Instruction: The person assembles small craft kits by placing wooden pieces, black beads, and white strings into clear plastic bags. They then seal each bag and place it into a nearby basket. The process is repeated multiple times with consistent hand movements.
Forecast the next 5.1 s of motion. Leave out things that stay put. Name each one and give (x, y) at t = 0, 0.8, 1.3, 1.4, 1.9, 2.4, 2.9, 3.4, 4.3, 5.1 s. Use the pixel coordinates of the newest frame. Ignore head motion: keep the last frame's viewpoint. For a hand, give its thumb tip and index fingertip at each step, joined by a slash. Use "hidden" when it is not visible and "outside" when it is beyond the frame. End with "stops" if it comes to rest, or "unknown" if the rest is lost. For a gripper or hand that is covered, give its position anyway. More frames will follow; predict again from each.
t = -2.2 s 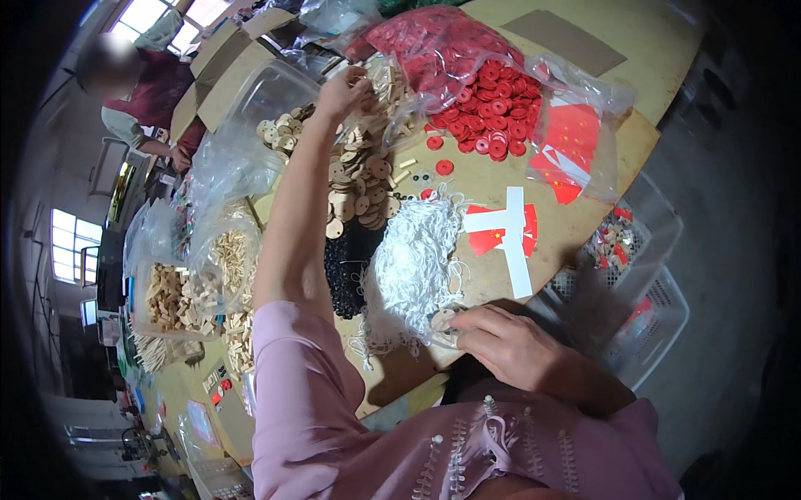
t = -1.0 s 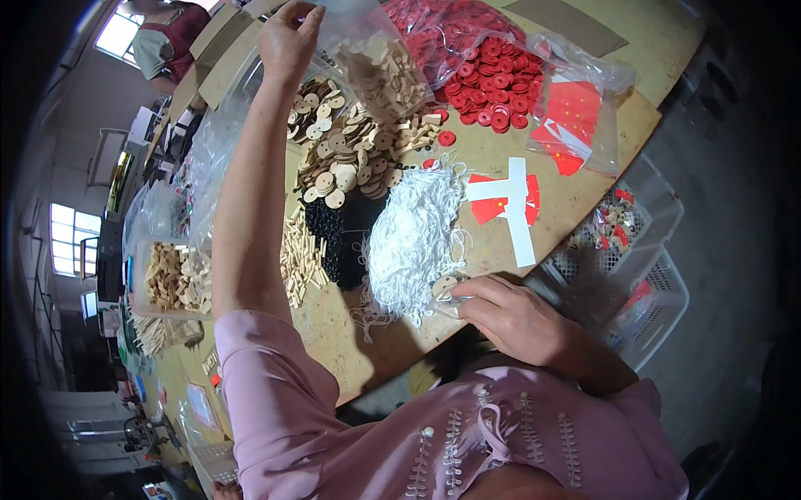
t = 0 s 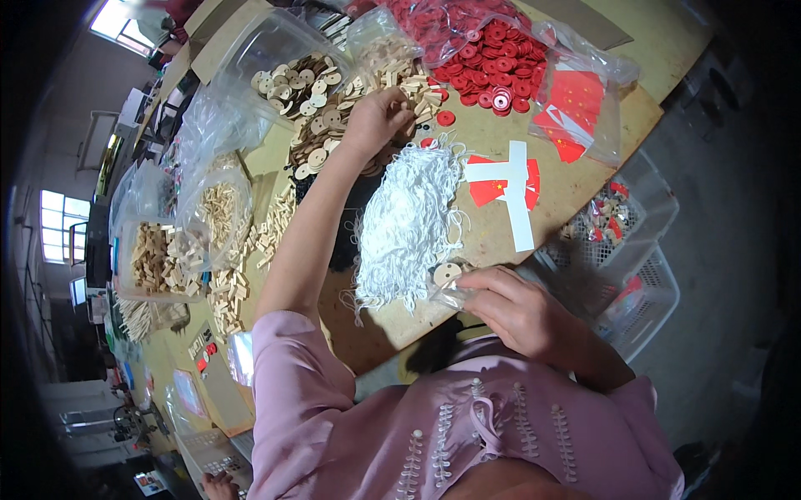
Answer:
small clear zip bag with wooden discs: (449, 282) (452, 286) (451, 288) (450, 287) (450, 284) (450, 287) (455, 296) (420, 288) (440, 274) (466, 268)
handful of wooden sticks: hidden hidden hidden hidden hidden (387, 109) (385, 162) (361, 274) hidden hidden
left hand: (408, 113)/(402, 107) (354, 79)/(380, 75) (416, 103)/(409, 107) (393, 85)/(396, 92) (413, 96)/(397, 99) (365, 85)/(394, 74) (346, 132)/(386, 111) (307, 251)/(351, 231) (342, 169)/(354, 156) (405, 127)/(390, 122)
right hand: (481, 313)/(473, 304) (485, 318)/(479, 311) (482, 318)/(477, 311) (482, 317)/(477, 310) (481, 315)/(476, 309) (483, 318)/(474, 310) (492, 304)/(481, 298) (428, 320)/(422, 303) (462, 310)/(457, 294) (483, 298)/(476, 285)

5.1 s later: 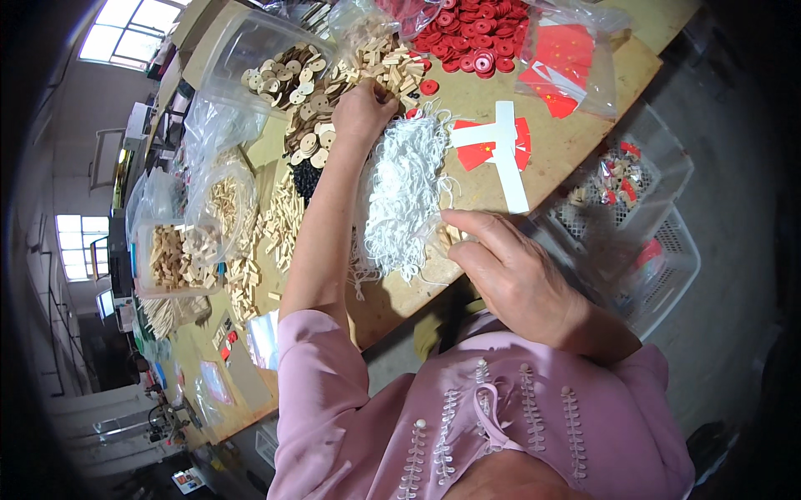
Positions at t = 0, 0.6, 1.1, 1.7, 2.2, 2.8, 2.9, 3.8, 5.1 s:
small clear zip bag with wooden discs: (451, 234) (451, 229) (437, 243) (444, 233) (445, 233) (451, 239) (448, 244) (398, 335) (409, 329)
pair of wooden sticks: hidden (363, 104) (431, 232) hidden hidden hidden hidden hidden hidden
red plastic discs: hidden hidden hidden hidden (481, 59) (447, 209) (443, 216) (400, 338) (407, 332)
left hand: (394, 102)/(379, 98) (374, 108)/(368, 100) (422, 236)/(430, 218) (426, 95)/(428, 77) (485, 70)/(466, 60) (444, 233)/(436, 197) (438, 237)/(431, 202) (378, 338)/(375, 334) (416, 349)/(408, 345)
right hand: (471, 265)/(462, 252) (475, 239)/(470, 231) (456, 252)/(445, 242) (470, 251)/(461, 243) (474, 250)/(463, 240) (470, 247)/(461, 240) (466, 250)/(458, 243) (438, 309)/(416, 298) (516, 192)/(500, 184)

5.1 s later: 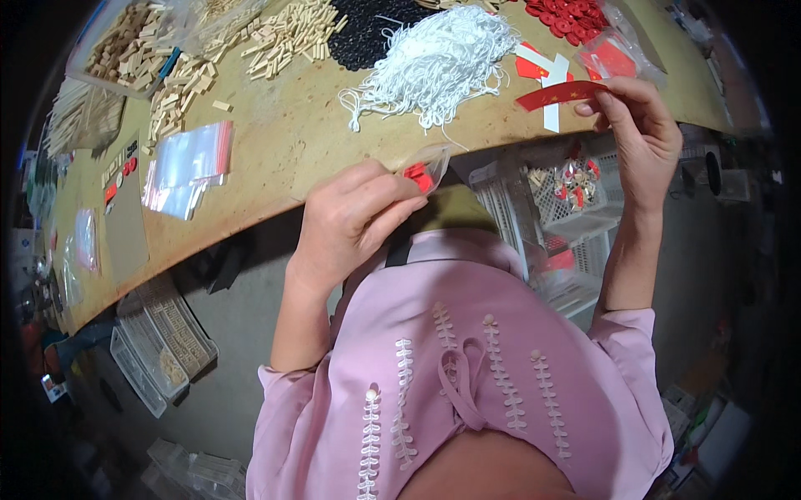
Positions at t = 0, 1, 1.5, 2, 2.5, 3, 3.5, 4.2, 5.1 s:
small clear zip bag with wooden discs: (423, 174) (441, 197) (436, 198) (433, 190) (420, 180) (432, 186) (418, 179) (398, 212) (410, 195)
red paper strip with yellow stars: (561, 94) (448, 188) (449, 188) (440, 183) (425, 186) (440, 180) (425, 175) (402, 208) (405, 201)
white string: hidden hidden hidden hidden hidden hidden (299, 125) hidden (420, 204)
left hand: (418, 204)/(413, 195) (428, 209)/(428, 197) (430, 198)/(425, 187) (422, 193)/(414, 182) (431, 217)/(416, 163) (392, 167)/(385, 155) (289, 146)/(285, 145) (401, 248)/(397, 222) (383, 188)/(382, 187)
right hand: (604, 95)/(598, 82) (461, 159)/(458, 158) (462, 172)/(462, 170) (446, 199)/(444, 184) (451, 169)/(443, 182) (470, 173)/(459, 163) (441, 189)/(437, 183) (418, 228)/(404, 217) (427, 182)/(421, 172)

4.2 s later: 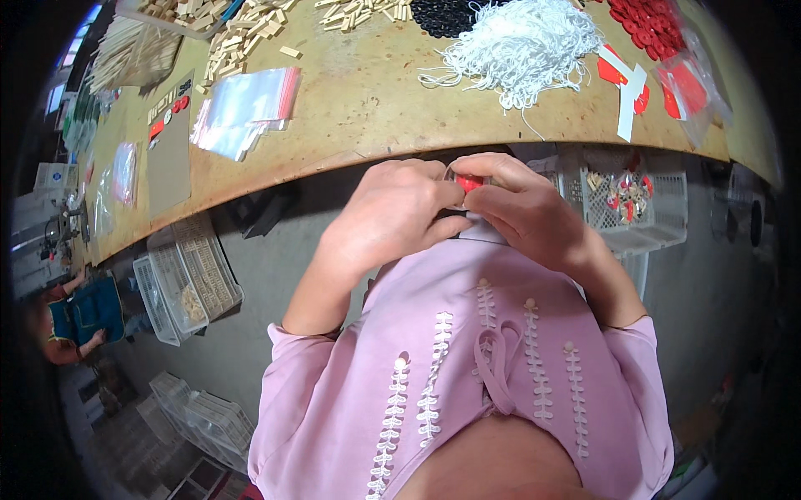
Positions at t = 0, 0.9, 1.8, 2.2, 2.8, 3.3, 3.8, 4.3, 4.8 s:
small clear zip bag with wooden discs: (464, 187) (480, 173) (535, 185) hidden hidden hidden hidden hidden hidden
red paper strip with yellow stars: (468, 184) (474, 178) (536, 189) hidden hidden hidden hidden hidden hidden
small clear zip bag: hidden hidden hidden (263, 95) (241, 105) (489, 162) (497, 141) (489, 156) (433, 190)
left hand: (460, 224)/(461, 198) (454, 160)/(453, 159) (464, 192)/(464, 189) (278, 80)/(263, 92) (249, 92)/(255, 92) (465, 157)/(453, 152) (465, 174)/(461, 169) (461, 196)/(456, 189) (326, 139)/(326, 116)
right hand: (481, 207)/(471, 194) (500, 162)/(494, 152) (577, 168)/(566, 164) (668, 184)/(675, 172) (561, 154)/(551, 153) (501, 167)/(491, 174) (477, 163)/(483, 180) (495, 153)/(489, 182) (471, 196)/(455, 186)

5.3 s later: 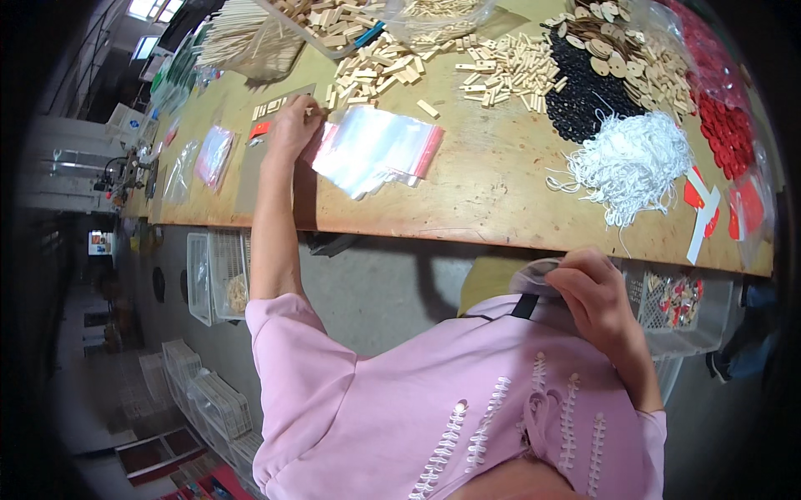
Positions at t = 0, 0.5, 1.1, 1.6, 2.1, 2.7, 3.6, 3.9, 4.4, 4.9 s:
small clear zip bag: (536, 276) (510, 253) (544, 272) (551, 269) (546, 244) (541, 260) (542, 266) (558, 257) (562, 238) (557, 253)
small rectangular wooden blocks: (315, 111) (508, 236) (549, 277) (554, 276) hidden hidden hidden hidden hidden hidden
few small wooden pegs: hidden hidden hidden (454, 58) (543, 208) hidden hidden hidden hidden hidden
short wooden dowels: hidden hidden hidden hidden hidden hidden (453, 86) (451, 86) (536, 147) (565, 244)
left hand: (317, 114)/(317, 103) (503, 255)/(513, 228) (424, 62)/(426, 54) (454, 58)/(448, 50) (536, 207)/(543, 189) (466, 74)/(456, 73) (448, 90)/(444, 86) (447, 90)/(441, 82) (531, 149)/(533, 138) (562, 227)/(565, 219)
right hand: (559, 288)/(555, 277) (528, 272)/(522, 268) (566, 292)/(567, 289) (569, 288)/(575, 282) (564, 270)/(557, 259) (557, 285)/(549, 278) (559, 287)/(557, 278) (581, 268)/(578, 262) (581, 231)/(579, 229) (565, 267)/(564, 256)

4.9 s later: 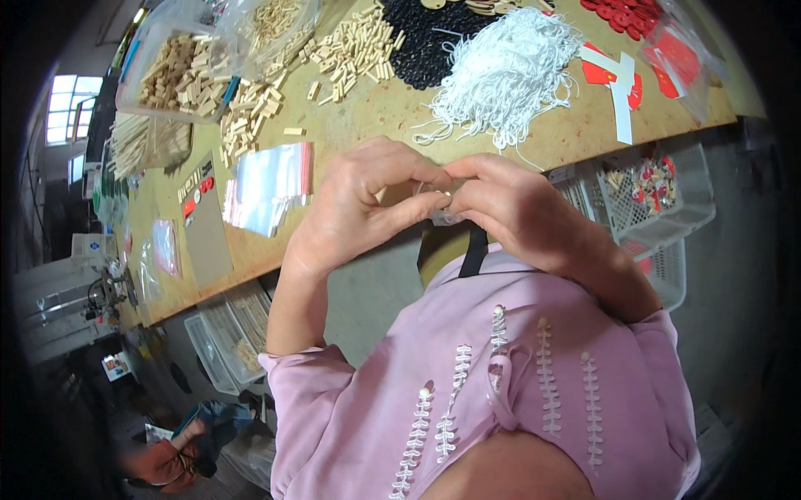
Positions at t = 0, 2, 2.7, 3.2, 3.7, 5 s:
small clear zip bag: (444, 207) (474, 215) (470, 219) stops
handful of black beads: hidden (390, 56) (397, 71) (395, 68) (391, 67) (403, 78)
left hand: (433, 181)/(432, 172) (378, 31)/(386, 34) (363, 55)/(403, 29) (384, 71)/(398, 26) (369, 58)/(391, 20) (381, 57)/(417, 33)
right hand: (461, 218)/(453, 207) (498, 219)/(494, 215) (498, 222)/(490, 216) (491, 223)/(483, 218) (492, 222)/(486, 220) (493, 226)/(489, 223)

